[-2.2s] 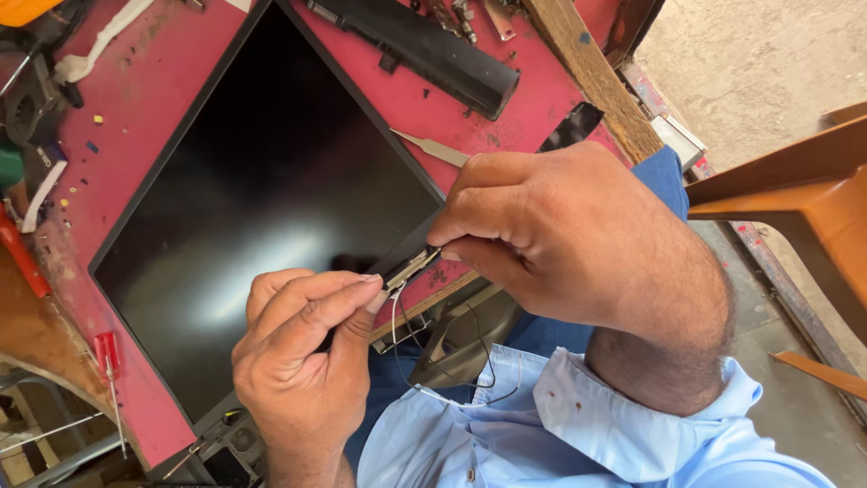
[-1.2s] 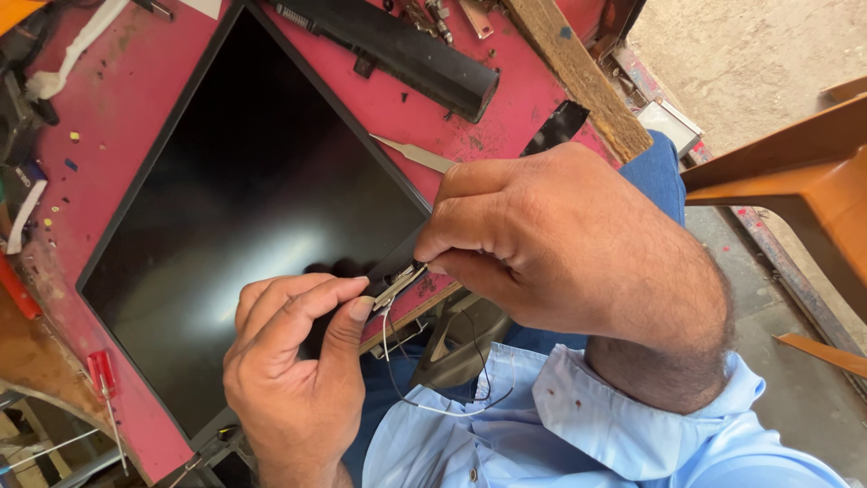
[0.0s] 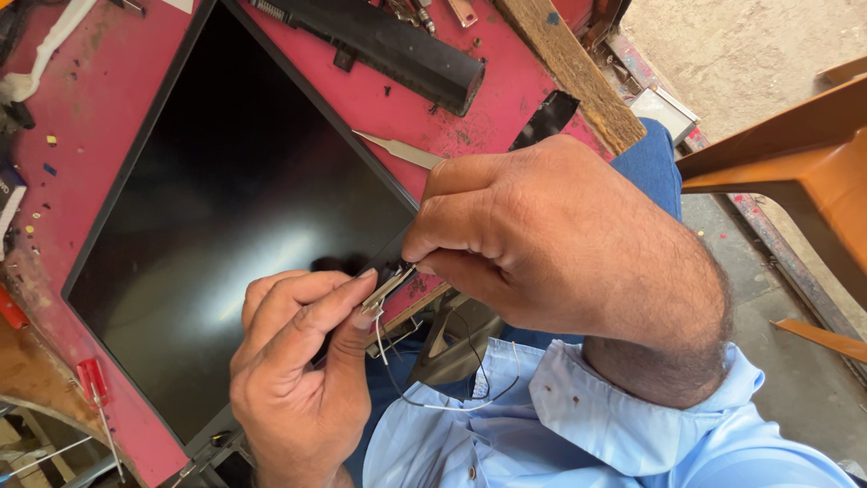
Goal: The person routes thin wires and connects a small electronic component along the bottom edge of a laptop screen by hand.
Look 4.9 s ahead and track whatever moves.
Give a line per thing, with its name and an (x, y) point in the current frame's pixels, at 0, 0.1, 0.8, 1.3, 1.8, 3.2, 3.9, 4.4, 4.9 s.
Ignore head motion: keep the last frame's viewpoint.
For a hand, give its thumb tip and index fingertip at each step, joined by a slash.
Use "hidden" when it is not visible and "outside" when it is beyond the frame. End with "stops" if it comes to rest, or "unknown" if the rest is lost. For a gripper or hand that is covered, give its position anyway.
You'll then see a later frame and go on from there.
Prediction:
small black plastic hinge cover: (394, 268) (398, 268) (400, 264) (386, 266) (371, 268) (346, 266) (333, 279) hidden hidden
metal hinge with thin wires: (386, 289) (389, 289) (388, 285) (376, 287) (360, 287) (349, 279) (335, 287) (341, 304) (339, 300)
left hand: (375, 298)/(367, 272) (381, 297)/(371, 272) (381, 295)/(371, 275) (351, 298)/(345, 268) (335, 303)/(295, 296) (355, 298)/(313, 287) (312, 311)/(291, 298) (350, 316)/(309, 296) (325, 325)/(256, 334)
right hand: (432, 276)/(423, 257) (434, 275)/(425, 256) (437, 275)/(418, 248) (416, 284)/(387, 259) (404, 263)/(366, 241) (371, 255)/(336, 253) (366, 256)/(351, 253) (368, 273)/(320, 291) (397, 246)/(295, 237)

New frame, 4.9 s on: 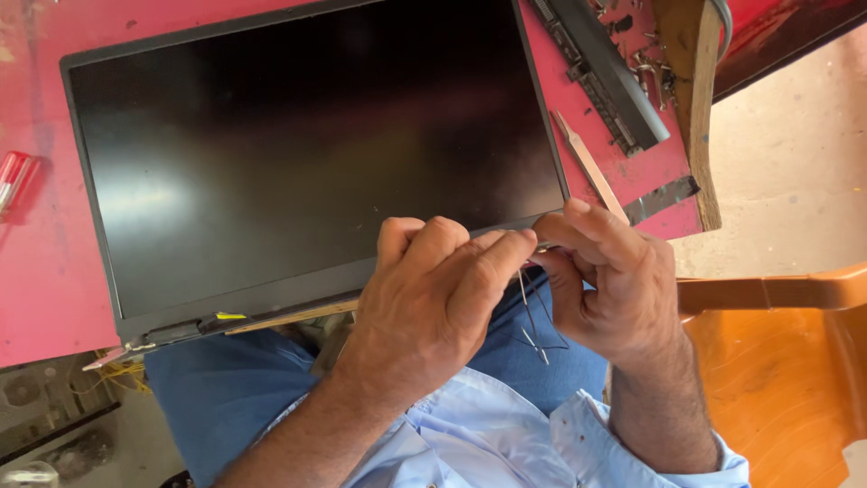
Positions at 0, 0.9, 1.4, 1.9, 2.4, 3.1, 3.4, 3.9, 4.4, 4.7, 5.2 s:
small black plastic hinge cover: hidden (523, 242) (534, 250) (536, 245) (552, 236) (572, 224) (561, 229) (540, 238) stops
metal hinge with thin wires: (542, 249) (547, 245) (560, 253) (559, 248) (622, 238) (597, 220) (583, 226) (557, 239) (562, 238) (559, 239) hidden
left hand: (511, 262)/(523, 231) (484, 324)/(480, 309) (481, 327)/(469, 305) (480, 329)/(469, 302) (486, 326)/(480, 311) (496, 312)/(496, 301) (505, 328)/(512, 306) (494, 334)/(494, 308) stops
right hand: (540, 244)/(575, 188) (528, 246)/(529, 226) (545, 238)/(537, 231) (546, 233)/(537, 226) (658, 243)/(596, 212) (590, 227)/(573, 201) (632, 219)/(583, 197) (556, 223)/(537, 215) (553, 257)/(539, 216) (564, 247)/(529, 220) (563, 240)/(535, 225)

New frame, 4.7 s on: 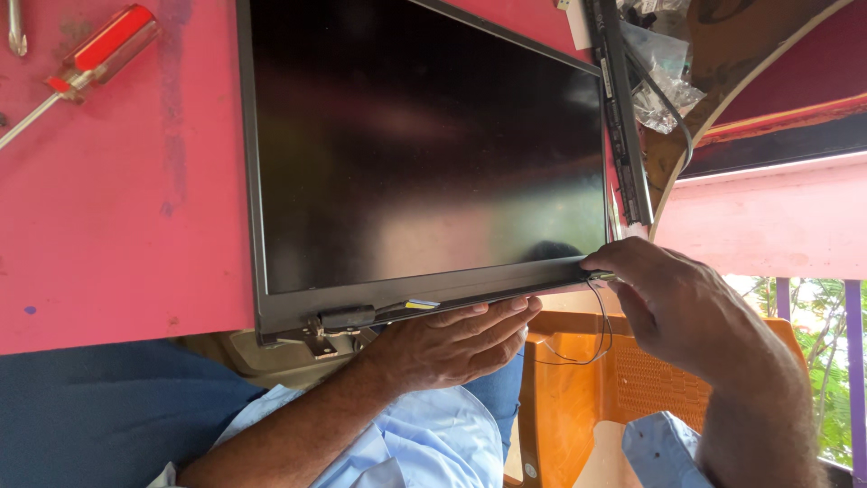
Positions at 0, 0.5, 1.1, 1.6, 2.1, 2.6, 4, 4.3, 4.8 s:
metal hinge with thin wires: (604, 277) hidden hidden hidden hidden (597, 279) hidden (586, 314) (586, 314)
left hand: (501, 344)/(513, 322) (496, 344)/(508, 321) (495, 343)/(510, 319) (499, 343)/(510, 319) (506, 344)/(511, 322) (503, 347)/(509, 324) (494, 357)/(509, 337) (491, 359)/(505, 339) (490, 364)/(504, 341)
right hand: (613, 284)/(595, 258) (597, 277)/(589, 261) (591, 294)/(589, 263) (601, 282)/(589, 257) (584, 279)/(589, 259) (571, 278)/(584, 266) (574, 279)/(596, 236) (583, 262)/(590, 233) (652, 235)/(647, 222)

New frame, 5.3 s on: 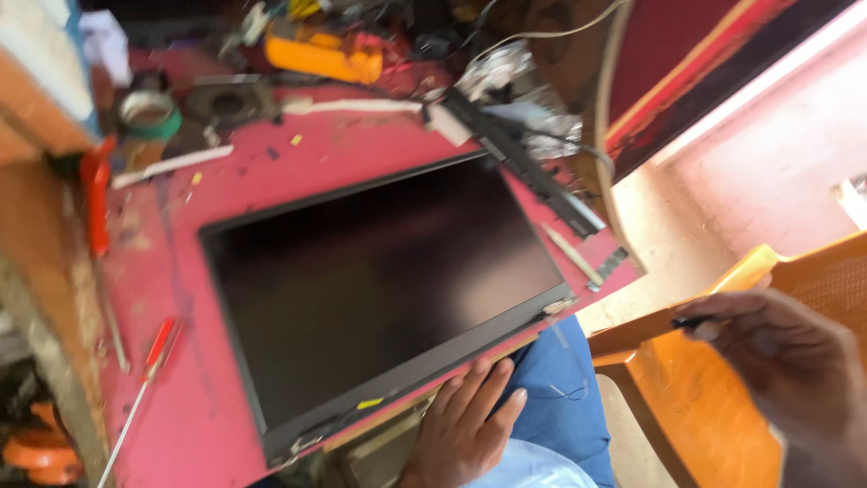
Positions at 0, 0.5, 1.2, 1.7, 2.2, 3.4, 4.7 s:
small black plastic hinge cover: (688, 323) (631, 285) (643, 219) (646, 226) (648, 216) hidden hidden
small black plastic hinge cover: (320, 432) (320, 432) (320, 432) (320, 432) (320, 432) (320, 432) (342, 416)
left hand: (508, 413)/(516, 392) (431, 398)/(429, 383) (398, 428)/(391, 411) unknown
right hand: (712, 330)/(702, 311) (638, 298)/(632, 282) (644, 233)/(650, 213) (650, 241)/(655, 221) (650, 227)/(656, 210) (689, 170)/(677, 181) (369, 403)/(343, 397)

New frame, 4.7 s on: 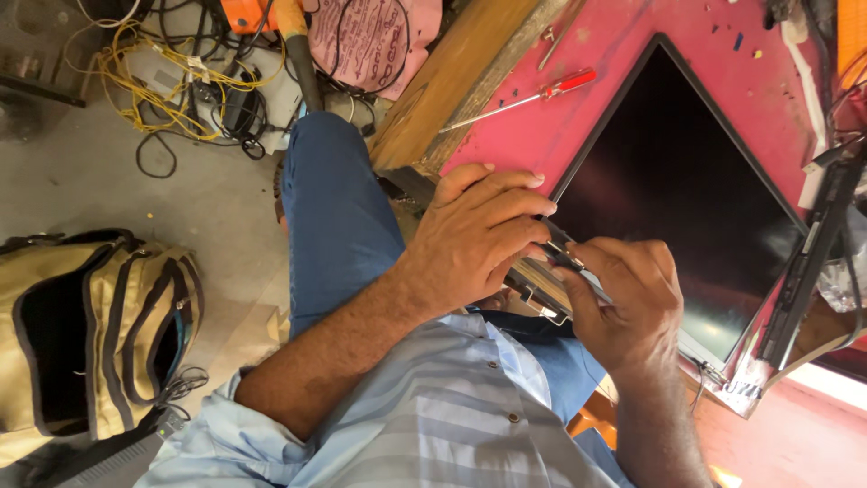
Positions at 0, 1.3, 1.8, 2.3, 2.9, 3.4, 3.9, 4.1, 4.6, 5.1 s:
right hand: (565, 268)/(575, 248) (595, 267)/(578, 244) (589, 282)/(579, 240) (580, 271)/(574, 238) (577, 270)/(578, 240) (590, 276)/(584, 240) (586, 275)/(579, 241) (576, 272)/(576, 241) (567, 257)/(577, 241) (562, 252)/(575, 242)

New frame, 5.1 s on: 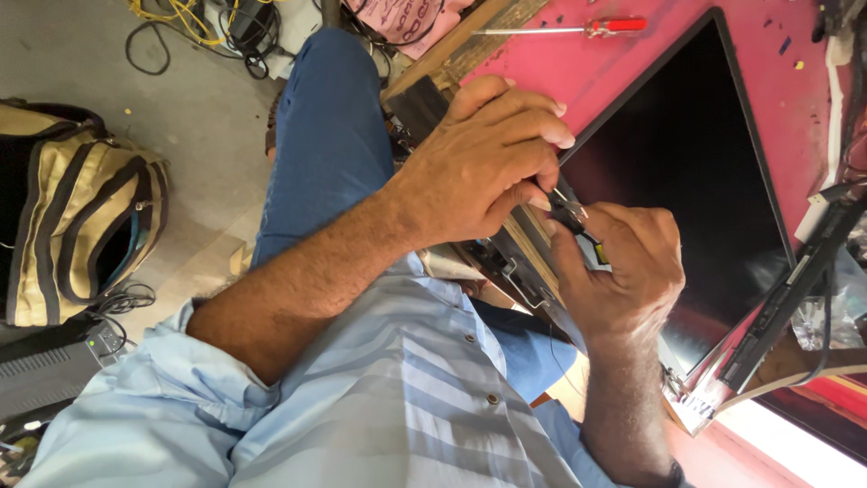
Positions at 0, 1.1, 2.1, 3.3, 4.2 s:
left hand: (536, 200)/(540, 190) (539, 196)/(539, 185) (520, 213)/(553, 202) (529, 204)/(543, 204) (524, 197)/(540, 196)
right hand: (557, 223)/(576, 213) (550, 209)/(571, 208) (549, 222)/(570, 210) (559, 238)/(567, 208) (564, 245)/(565, 200)

